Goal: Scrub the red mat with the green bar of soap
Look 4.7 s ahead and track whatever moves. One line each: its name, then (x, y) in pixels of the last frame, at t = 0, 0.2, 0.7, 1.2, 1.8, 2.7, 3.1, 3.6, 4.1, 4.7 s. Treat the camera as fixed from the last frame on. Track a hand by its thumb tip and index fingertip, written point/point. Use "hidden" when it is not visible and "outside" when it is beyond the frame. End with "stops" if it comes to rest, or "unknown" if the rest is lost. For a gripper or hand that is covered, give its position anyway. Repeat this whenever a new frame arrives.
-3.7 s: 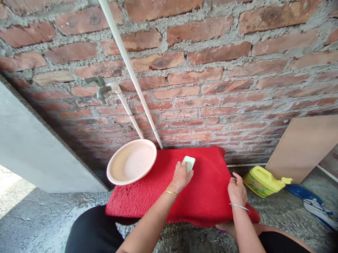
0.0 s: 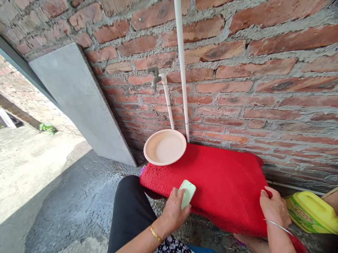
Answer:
light green soap bar: (186, 194) (203, 213) (209, 217) (202, 203) (212, 214) (187, 180) (219, 222) (220, 217) (192, 182) (191, 178)
left hand: (186, 207)/(186, 192) (199, 229)/(200, 207) (203, 230)/(204, 206) (200, 220)/(200, 199) (209, 234)/(209, 208) (189, 191)/(187, 179) (215, 238)/(215, 214) (216, 232)/(214, 209) (194, 195)/(192, 181) (194, 189)/(192, 177)

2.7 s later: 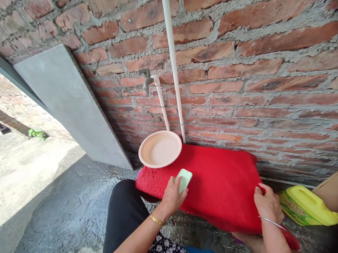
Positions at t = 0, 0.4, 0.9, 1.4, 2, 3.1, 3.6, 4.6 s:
light green soap bar: (183, 181) (216, 222) (216, 216) (188, 183) (188, 178) (190, 173) (195, 179) (222, 207)
left hand: (185, 192)/(184, 179) (212, 238)/(212, 213) (212, 232)/(211, 208) (191, 196)/(189, 182) (190, 190)/(188, 178) (194, 184)/(191, 174) (197, 190)/(195, 179) (219, 219)/(217, 198)

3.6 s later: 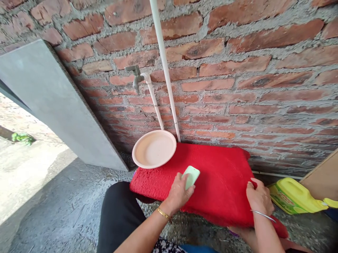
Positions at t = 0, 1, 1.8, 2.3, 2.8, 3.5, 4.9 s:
light green soap bar: (190, 177) (217, 203) (206, 200) (180, 202) (178, 210) (203, 201) (194, 160)
left hand: (192, 188)/(190, 177) (213, 215)/(211, 195) (206, 218)/(205, 198) (178, 217)/(180, 198) (176, 229)/(179, 207) (204, 217)/(202, 198) (198, 167)/(194, 160)

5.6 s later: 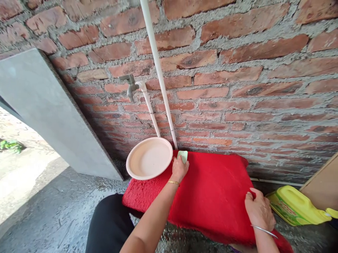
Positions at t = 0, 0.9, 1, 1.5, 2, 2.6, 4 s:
light green soap bar: (182, 157) (214, 162) (229, 172) (186, 165) (200, 177) (203, 176) (202, 200)
left hand: (186, 162)/(182, 157) (219, 170)/(213, 163) (233, 181)/(228, 172) (191, 171)/(186, 165) (205, 187)/(201, 177) (208, 186)/(204, 176) (202, 216)/(200, 196)

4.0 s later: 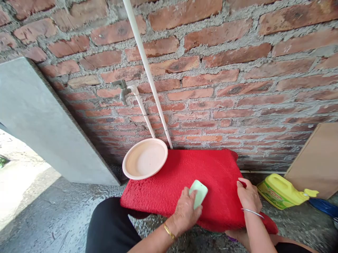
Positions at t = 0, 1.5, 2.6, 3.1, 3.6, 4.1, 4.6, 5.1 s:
light green soap bar: (198, 194) (201, 193) (205, 182) (193, 153) (186, 150) (203, 159) (217, 170) (221, 182)
left hand: (198, 209)/(195, 191) (202, 204)/(198, 188) (205, 189)/(201, 176) (199, 160)/(193, 155) (192, 154)/(187, 151) (207, 165)/(202, 160) (219, 177)/(214, 169) (223, 190)/(217, 177)

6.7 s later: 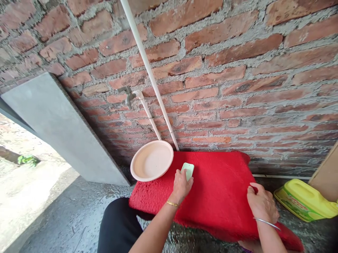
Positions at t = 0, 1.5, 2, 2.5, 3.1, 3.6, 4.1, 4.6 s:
light green soap bar: (187, 171) (185, 211) (177, 214) (169, 200) (189, 204) (173, 187) (183, 190) (196, 199)
left hand: (191, 179)/(187, 170) (182, 223)/(181, 205) (176, 231)/(176, 211) (172, 212)/(171, 198) (190, 220)/(188, 201) (178, 197)/(176, 186) (185, 200)/(183, 188) (197, 217)/(195, 198)

